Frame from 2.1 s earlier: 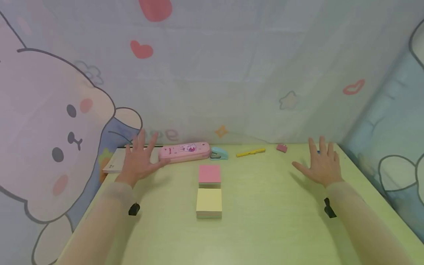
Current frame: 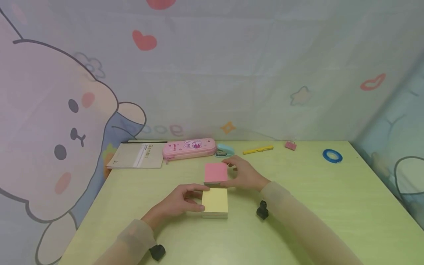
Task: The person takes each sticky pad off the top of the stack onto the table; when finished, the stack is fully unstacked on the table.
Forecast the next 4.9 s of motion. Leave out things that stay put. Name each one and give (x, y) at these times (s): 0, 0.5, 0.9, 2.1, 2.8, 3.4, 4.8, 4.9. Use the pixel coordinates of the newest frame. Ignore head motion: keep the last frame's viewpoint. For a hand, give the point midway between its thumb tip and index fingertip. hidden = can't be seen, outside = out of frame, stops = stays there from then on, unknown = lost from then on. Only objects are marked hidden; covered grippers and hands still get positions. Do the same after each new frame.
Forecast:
pink sticky note pad: (216, 172) (232, 165) (242, 180) (237, 179) stops
green sticky note pad: hidden (215, 174) (215, 174) (215, 174) (215, 174) (218, 172) (264, 181) (263, 180)
right hand: (219, 170) (234, 165) (243, 178) (234, 172) (218, 172) (221, 169) (260, 179) (260, 178)

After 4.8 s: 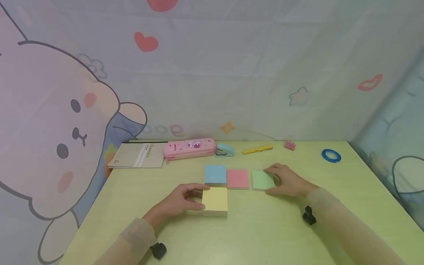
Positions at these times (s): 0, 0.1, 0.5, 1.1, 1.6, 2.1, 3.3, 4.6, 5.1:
blue sticky note pad: (215, 174) (215, 174) (215, 174) (215, 174) (215, 173) (216, 173) (283, 175) stops
right hand: (260, 178) (259, 178) (257, 177) (248, 169) (218, 170) (216, 172) (278, 173) (277, 177) (258, 168)

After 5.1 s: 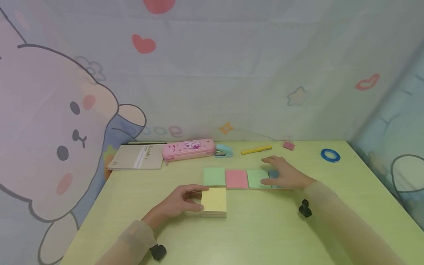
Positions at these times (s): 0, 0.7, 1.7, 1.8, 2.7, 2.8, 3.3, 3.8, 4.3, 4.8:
green sticky note pad: (215, 176) (214, 176) (232, 171) (241, 170) (307, 175) (309, 177) (305, 179) stops
right hand: (257, 168) (216, 174) (231, 168) (240, 168) (301, 173) (303, 174) (296, 176) (293, 176) (292, 174) (249, 174)

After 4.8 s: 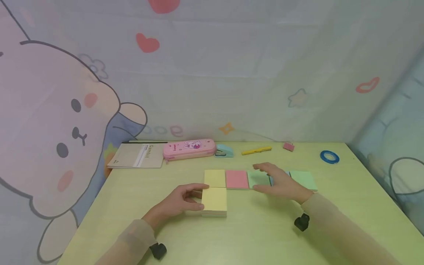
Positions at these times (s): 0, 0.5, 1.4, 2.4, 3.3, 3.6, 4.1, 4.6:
yellow sticky note pad: (214, 199) (215, 199) (223, 197) (250, 204) (240, 204) stops
right hand: (249, 174) (218, 193) (224, 194) (253, 201) (242, 200) (243, 200) (221, 194) (214, 198)

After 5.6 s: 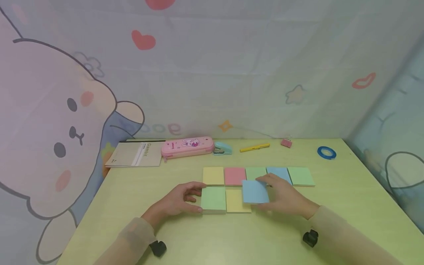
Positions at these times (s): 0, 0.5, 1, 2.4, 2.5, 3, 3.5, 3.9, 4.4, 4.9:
blue sticky note pad: (255, 191) (268, 200) (268, 202) (265, 202) (265, 202) (266, 202) (270, 201) stops
green sticky note pad: (213, 198) (213, 198) (213, 198) (213, 198) (213, 198) (213, 198) (213, 198) (213, 198) (213, 199) (221, 195)
right hand: (252, 189) (264, 197) (268, 197) (263, 196) (263, 196) (263, 196) (256, 188) (225, 192) (214, 197) (222, 191)

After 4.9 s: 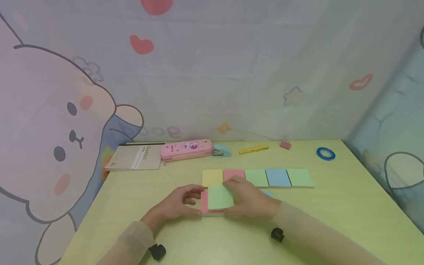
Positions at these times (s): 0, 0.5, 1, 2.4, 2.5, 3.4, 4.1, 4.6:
green sticky note pad: (221, 197) (272, 191) (296, 200) (287, 201) stops
right hand: (221, 193) (269, 188) (291, 195) (283, 196) (283, 196) (283, 196) (284, 186) (232, 188)

